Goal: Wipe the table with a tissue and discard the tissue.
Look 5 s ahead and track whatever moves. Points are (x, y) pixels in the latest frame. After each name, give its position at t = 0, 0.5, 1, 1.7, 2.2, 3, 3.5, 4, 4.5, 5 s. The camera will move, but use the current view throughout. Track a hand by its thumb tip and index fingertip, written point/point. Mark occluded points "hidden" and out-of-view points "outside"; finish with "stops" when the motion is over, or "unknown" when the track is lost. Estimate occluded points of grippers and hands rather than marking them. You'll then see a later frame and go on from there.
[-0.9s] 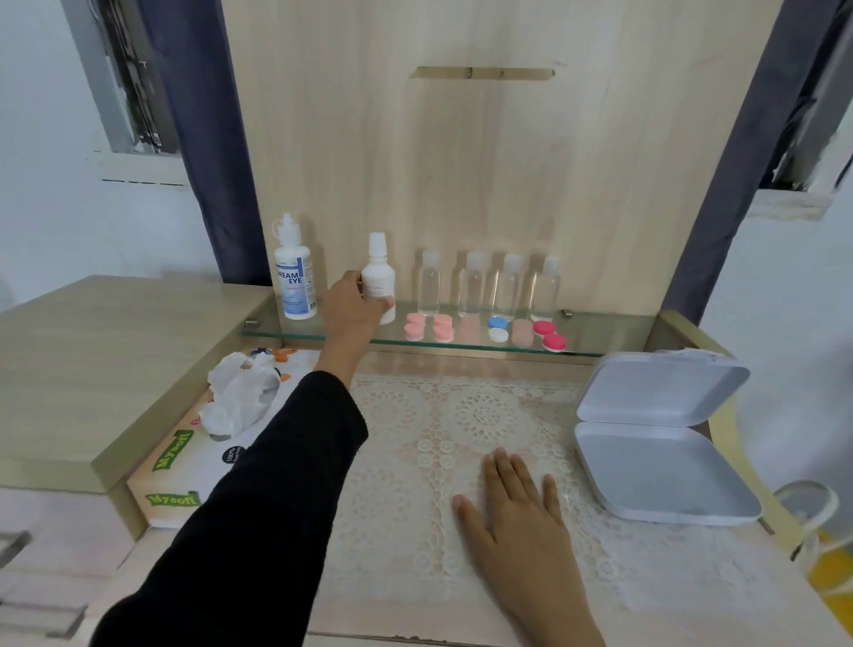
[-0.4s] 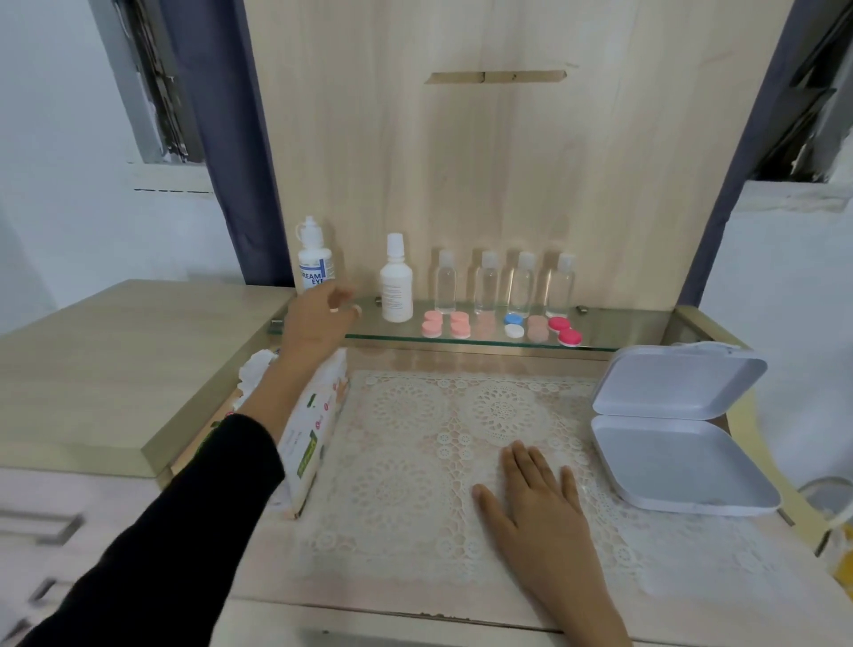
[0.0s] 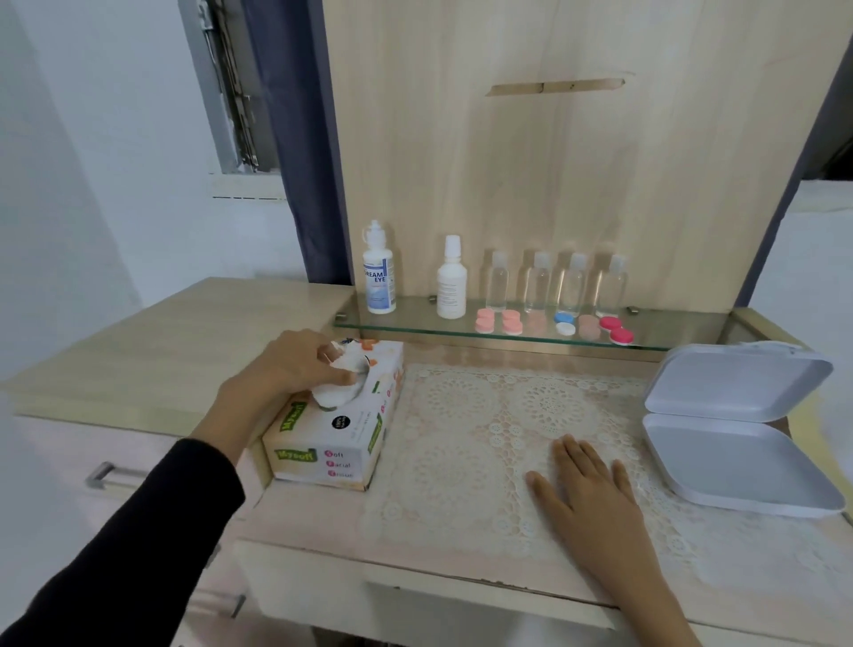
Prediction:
white tissue: (341, 376) (326, 358) (468, 438) (519, 512) (508, 540) (503, 500) (495, 501) (521, 437) (554, 436) (491, 429)
left hand: (358, 375)/(337, 362) (324, 309)/(321, 316) (457, 367)/(465, 373) (495, 446)/(481, 420) (485, 530)/(493, 492) (496, 482)/(494, 458) (475, 473)/(473, 442) (432, 508)/(431, 437) (428, 506)/(429, 438) (437, 497)/(431, 436)
right hand: (536, 467)/(560, 430) (537, 472)/(556, 434) (528, 479)/(537, 415) (557, 483)/(530, 460) (548, 570)/(526, 550) (555, 491)/(538, 485) (495, 542)/(495, 475) (489, 451)/(503, 420) (536, 453)/(547, 423) (481, 447)/(476, 416)

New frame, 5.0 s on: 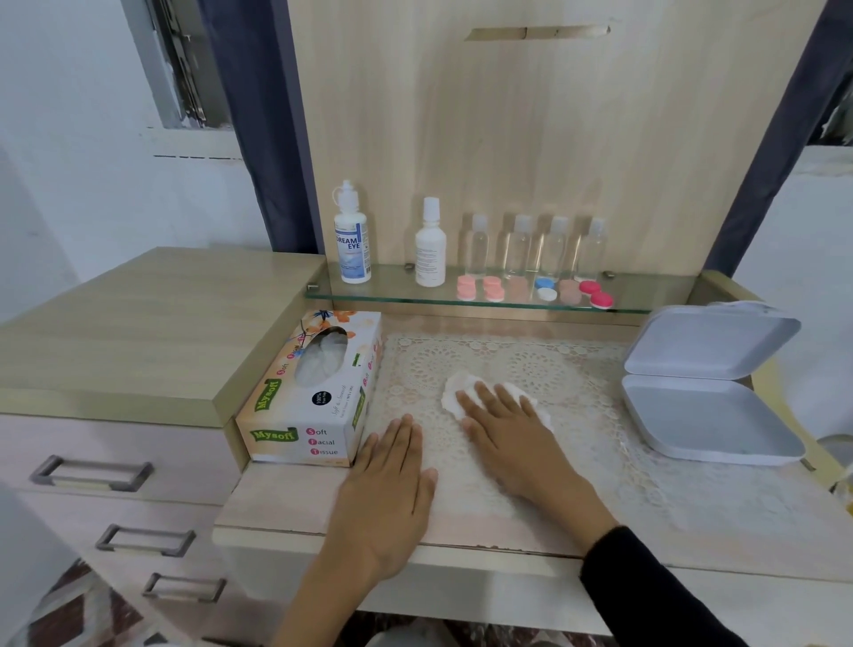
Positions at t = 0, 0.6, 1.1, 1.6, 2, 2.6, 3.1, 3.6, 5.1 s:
white tissue: (480, 398) (471, 393) (464, 397) (477, 460) (465, 451) (573, 425) (653, 478) (673, 475) (405, 459)
left hand: (429, 469)/(417, 407) (427, 470)/(417, 407) (427, 469)/(418, 407) (428, 467)/(415, 409) (409, 520)/(403, 482) (405, 522)/(401, 478) (404, 521)/(402, 478) (405, 523)/(401, 478) (346, 525)/(358, 495)
right hand: (467, 415)/(461, 385) (470, 403)/(462, 381) (464, 405)/(455, 381) (476, 492)/(466, 479) (461, 478)/(449, 450) (577, 442)/(562, 422) (654, 507)/(637, 473) (674, 508)/(670, 486) (427, 469)/(408, 456)

